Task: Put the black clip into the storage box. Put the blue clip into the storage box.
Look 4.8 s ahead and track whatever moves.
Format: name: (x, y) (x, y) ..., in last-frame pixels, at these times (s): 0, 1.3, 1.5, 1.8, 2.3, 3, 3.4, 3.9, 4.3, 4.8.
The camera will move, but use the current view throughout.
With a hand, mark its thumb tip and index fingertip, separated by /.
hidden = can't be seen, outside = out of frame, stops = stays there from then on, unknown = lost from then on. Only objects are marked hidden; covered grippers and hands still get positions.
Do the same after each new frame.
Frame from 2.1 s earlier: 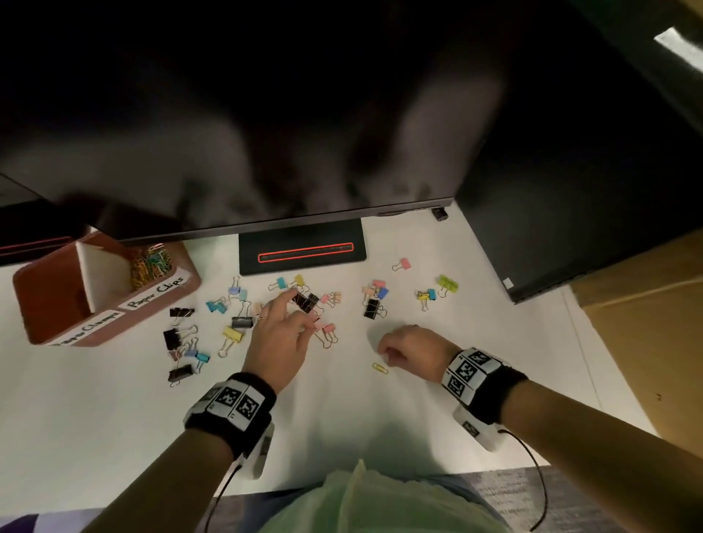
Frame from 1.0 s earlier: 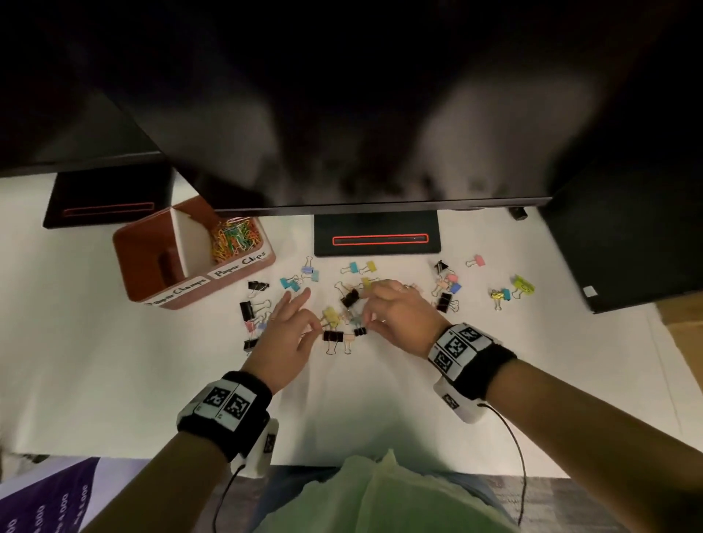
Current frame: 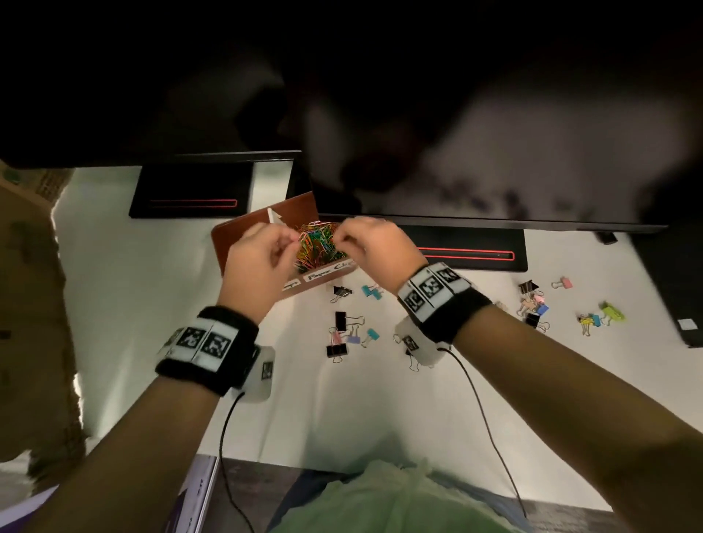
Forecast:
black binder clip: (336, 351) (329, 341) (327, 346) (305, 312) (265, 272) (274, 276) stops
black binder clip: (341, 321) (371, 304) (378, 295) (344, 275) (331, 255) (245, 266) stops
black binder clip: (342, 291) (342, 291) (362, 284) (322, 258) (289, 255) (248, 251) (248, 251) (248, 251) hidden hidden
blue binder clip: (372, 334) (372, 334) (372, 334) (372, 334) (372, 334) (371, 336) (350, 332) (308, 294) (266, 254) (266, 254)
lavender binder clip: hidden hidden hidden hidden hidden (391, 297) (389, 304) (359, 280) hidden hidden
left hand: (297, 245)/(300, 240) (318, 348)/(330, 334) (330, 354)/(333, 343) (312, 319)/(313, 307) (242, 259)/(251, 254) (372, 340)/(375, 326) (345, 336)/(351, 329) (310, 300)/(314, 292) (232, 233)/(245, 221) (376, 339)/(400, 312)
right hand: (341, 243)/(338, 244) (359, 317)/(356, 315) (365, 306)/(362, 305) (327, 283)/(326, 286) (298, 255)/(305, 258) (386, 311)/(378, 283) (382, 311)/(378, 307) (350, 286)/(344, 284) (266, 255)/(270, 238) (432, 309)/(440, 275)

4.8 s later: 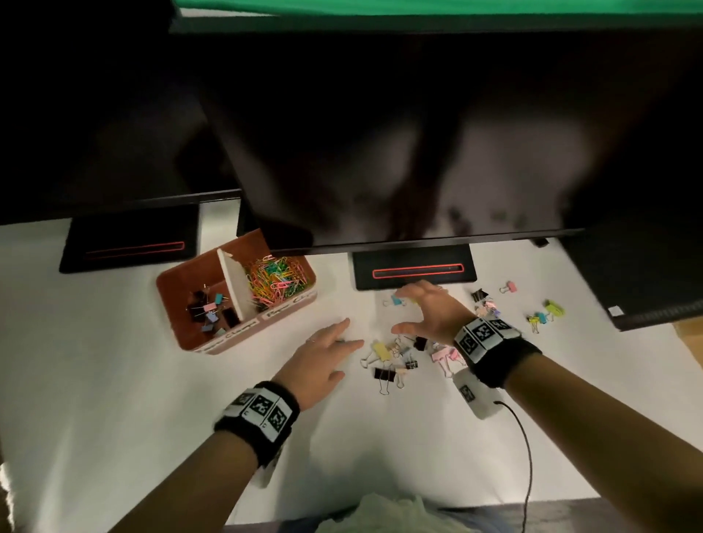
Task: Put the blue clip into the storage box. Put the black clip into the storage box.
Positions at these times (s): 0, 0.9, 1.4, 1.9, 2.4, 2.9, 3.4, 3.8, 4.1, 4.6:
pair of blue binder clips: hidden (312, 363) (290, 356) hidden hidden hidden hidden hidden hidden hidden
large yellow binder clip: (380, 351) (371, 342) (350, 341) (208, 323) stops
black binder clip: (383, 375) (383, 375) (383, 375) (383, 375) (383, 375) hidden hidden hidden hidden (266, 345)
pale blue binder clip: hidden hidden hidden hidden (405, 351) (405, 351) (405, 351) (404, 353) (400, 350) (286, 338)
small black binder clip: (411, 364) (411, 364) (411, 364) (411, 364) (411, 364) (411, 364) (411, 364) (411, 364) (413, 354) (360, 345)
left hand: (341, 368)/(362, 337) (316, 371)/(324, 362) (296, 361)/(304, 351) (154, 270)/(186, 264) (387, 379)/(387, 344) (381, 380)/(384, 366) (358, 358)/(366, 348) (383, 359)/(394, 336) (382, 356)/(387, 342) (291, 342)/(293, 330)
right hand: (392, 330)/(396, 295) (368, 354)/(366, 336) (348, 353)/(341, 343) (196, 294)/(207, 270) (427, 341)/(398, 314) (404, 341)/(390, 330) (406, 343)/(398, 341) (411, 338)/(401, 329) (418, 363)/(402, 347) (360, 352)/(350, 349)

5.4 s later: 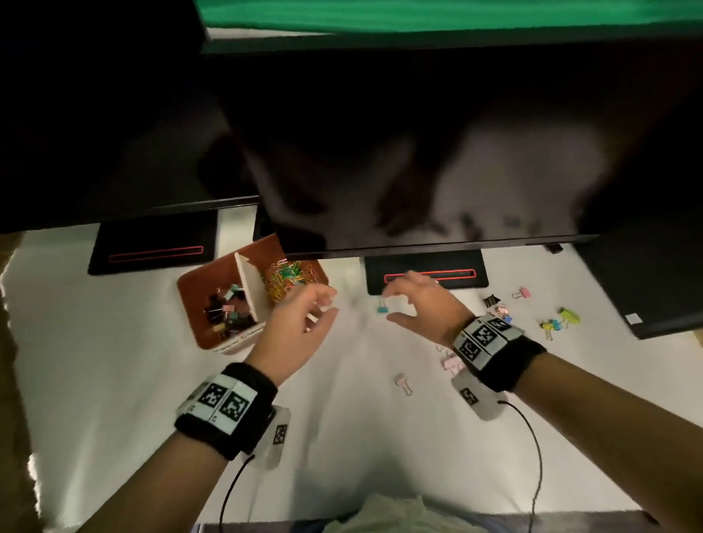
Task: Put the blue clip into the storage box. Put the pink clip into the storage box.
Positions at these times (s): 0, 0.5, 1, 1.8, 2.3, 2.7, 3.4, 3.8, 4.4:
periwinkle blue binder clip: hidden hidden (419, 329) (419, 329) (419, 329) (420, 330) (368, 323) hidden hidden
black binder clip: (458, 328) (458, 328) (454, 327) (432, 312) (450, 318) (458, 317) (418, 309) (222, 284) hidden
left hand: (331, 307)/(335, 293) (411, 394)/(416, 382) (398, 362)/(400, 363) (380, 322)/(380, 318) (394, 335)/(392, 331) (424, 338)/(421, 318) (375, 331)/(370, 321) (189, 274)/(202, 288) (396, 316)/(389, 284)
right hand: (387, 315)/(381, 295) (456, 363)/(443, 326) (450, 346)/(442, 327) (433, 317)/(421, 310) (447, 324)/(436, 314) (452, 322)/(444, 312) (412, 316)/(401, 306) (219, 297)/(211, 273) (423, 308)/(423, 280)

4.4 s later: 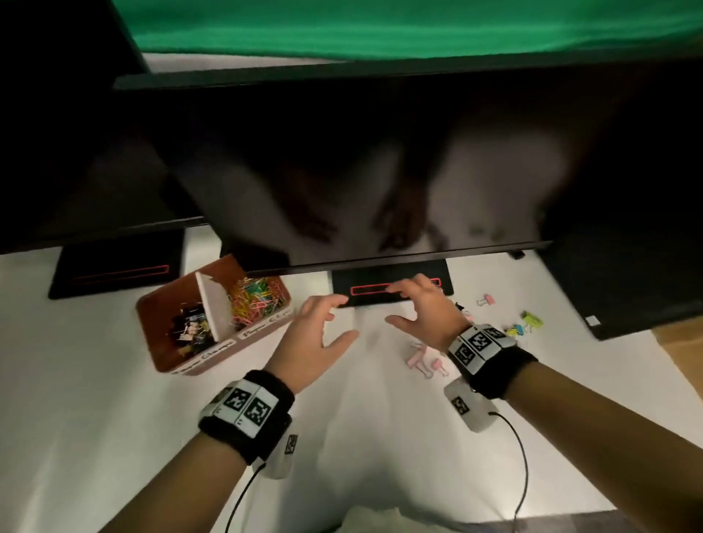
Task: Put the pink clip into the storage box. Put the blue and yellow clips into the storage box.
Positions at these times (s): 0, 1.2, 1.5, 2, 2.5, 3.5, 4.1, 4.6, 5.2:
large pink binder clip: (415, 358) (402, 360) (369, 355) hidden hidden hidden hidden hidden hidden
bunch of black and coloured binder clips: (462, 313) (450, 335) (433, 333) (181, 321) (185, 323) hidden hidden hidden hidden
pink binder clip: (488, 299) (488, 299) (488, 299) (488, 299) (488, 299) (488, 299) (488, 299) (486, 307) (418, 345)
blue and yellow binder clips: (523, 325) (523, 325) (523, 325) (523, 325) (523, 325) (511, 330) (517, 314) (528, 310) (484, 327)
left hand: (353, 330)/(347, 298) (404, 364)/(403, 357) (377, 359)/(373, 356) (148, 300)/(167, 314) (305, 307)/(304, 285) (435, 358)/(441, 360) (441, 349)/(443, 352) (487, 308)/(491, 298) (429, 356)/(435, 351)
right hand: (385, 320)/(385, 291) (443, 351)/(439, 337) (425, 348)/(418, 339) (182, 339)/(177, 320) (347, 322)/(338, 311) (510, 347)/(505, 339) (514, 326)/(510, 319) (526, 320)/(520, 313) (482, 339)/(475, 332)

